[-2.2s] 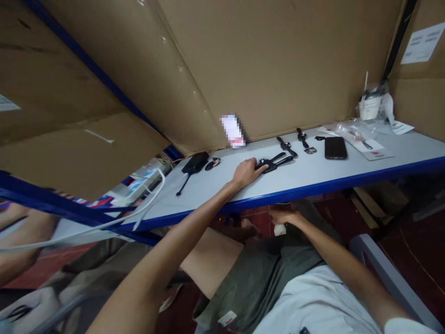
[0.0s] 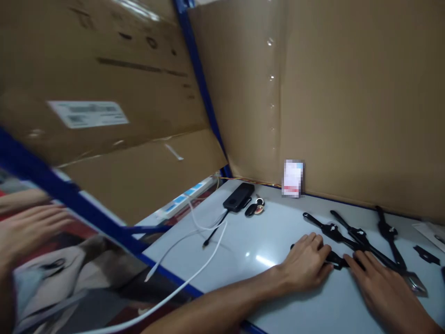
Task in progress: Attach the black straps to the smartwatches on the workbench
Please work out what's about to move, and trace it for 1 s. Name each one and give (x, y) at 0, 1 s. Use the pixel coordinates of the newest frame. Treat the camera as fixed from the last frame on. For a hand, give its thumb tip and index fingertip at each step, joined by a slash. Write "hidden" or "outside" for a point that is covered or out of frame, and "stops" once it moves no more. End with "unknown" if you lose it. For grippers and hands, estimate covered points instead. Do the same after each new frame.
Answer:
black watch strap with case: (334, 260) (327, 251)
left hand: (334, 270)/(329, 258) (321, 260)/(322, 250)
right hand: (363, 279)/(339, 256) (353, 272)/(348, 267)

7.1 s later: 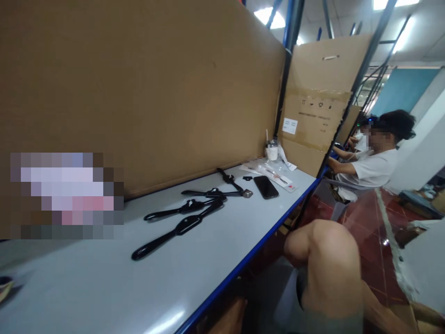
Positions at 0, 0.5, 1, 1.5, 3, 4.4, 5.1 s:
black watch strap with case: (186, 225) (186, 225) (186, 225) (190, 216) (190, 205) (180, 206) (174, 202)
small silver square watch body: (248, 193) (248, 193) (248, 193) hidden hidden (236, 199) (227, 218)

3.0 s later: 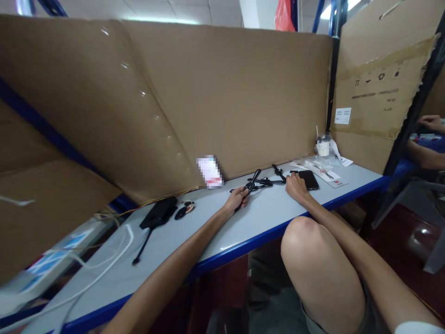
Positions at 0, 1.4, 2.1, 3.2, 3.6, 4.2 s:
small silver square watch body: hidden (278, 189) (269, 202) stops
left hand: (253, 189)/(247, 193) (251, 187)/(245, 190) (242, 181)/(241, 188) (238, 183)/(240, 188) (238, 181)/(242, 188) (250, 186)/(247, 190)
right hand: (290, 182)/(288, 181) (282, 190)/(279, 184) (249, 181)/(254, 179) (247, 183)/(251, 185) stops

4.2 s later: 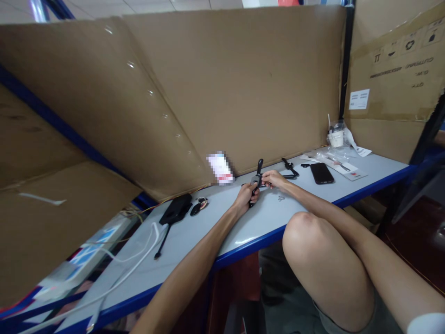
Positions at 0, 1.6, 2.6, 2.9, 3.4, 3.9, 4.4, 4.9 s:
small black watch part: (305, 166) (305, 166) (259, 180) (259, 180) hidden hidden hidden hidden
right hand: (260, 180)/(262, 181) (304, 160)/(302, 160) (254, 180)/(260, 182) (253, 182)/(261, 183) (250, 179)/(259, 178) (249, 178)/(259, 177) (272, 177)/(272, 182) (278, 200)/(278, 197)

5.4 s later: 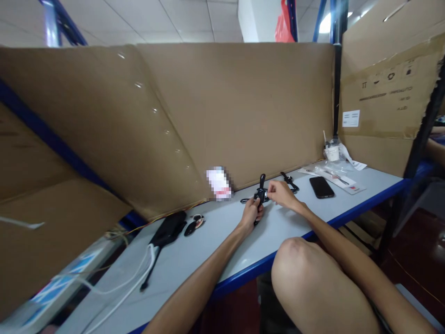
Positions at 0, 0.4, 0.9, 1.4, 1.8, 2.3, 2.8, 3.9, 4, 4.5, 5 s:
black watch strap with case: (260, 194) (258, 198) (258, 198) (260, 200) (259, 198) (261, 200) stops
small silver square watch body: (267, 193) (260, 192) (258, 196) (258, 197) (260, 196) (259, 197) hidden (259, 197) stops
left hand: (264, 195)/(259, 201) (264, 196)/(258, 202) (265, 197)/(258, 201) (266, 197)/(260, 201) (263, 197)/(259, 200) (264, 197)/(263, 200) (265, 198)/(263, 202) (267, 203)/(262, 204) (267, 203)/(263, 203) (267, 205)/(263, 205) (266, 199)/(263, 205)
right hand: (269, 195)/(267, 196) (260, 189)/(255, 190) (260, 196)/(259, 195) (259, 196)/(259, 196) (262, 195)/(261, 196) (263, 195)/(259, 194) (259, 195)/(257, 196) (261, 196)/(259, 199) (260, 196)/(259, 198) (263, 195)/(260, 197) (263, 195)/(262, 196)

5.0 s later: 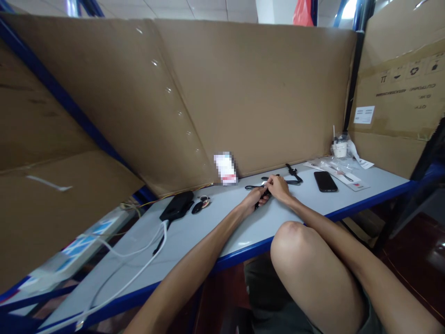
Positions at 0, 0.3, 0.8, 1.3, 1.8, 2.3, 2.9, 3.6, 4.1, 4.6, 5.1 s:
right hand: (267, 183)/(266, 184) (266, 184)/(265, 186) (268, 182)/(267, 186) (270, 185)/(269, 187) (268, 179)/(267, 183) (264, 185)/(265, 190) (265, 183)/(265, 188) (266, 183)/(267, 188) (267, 180)/(268, 186) (264, 182)/(266, 189) (276, 176)/(274, 178)

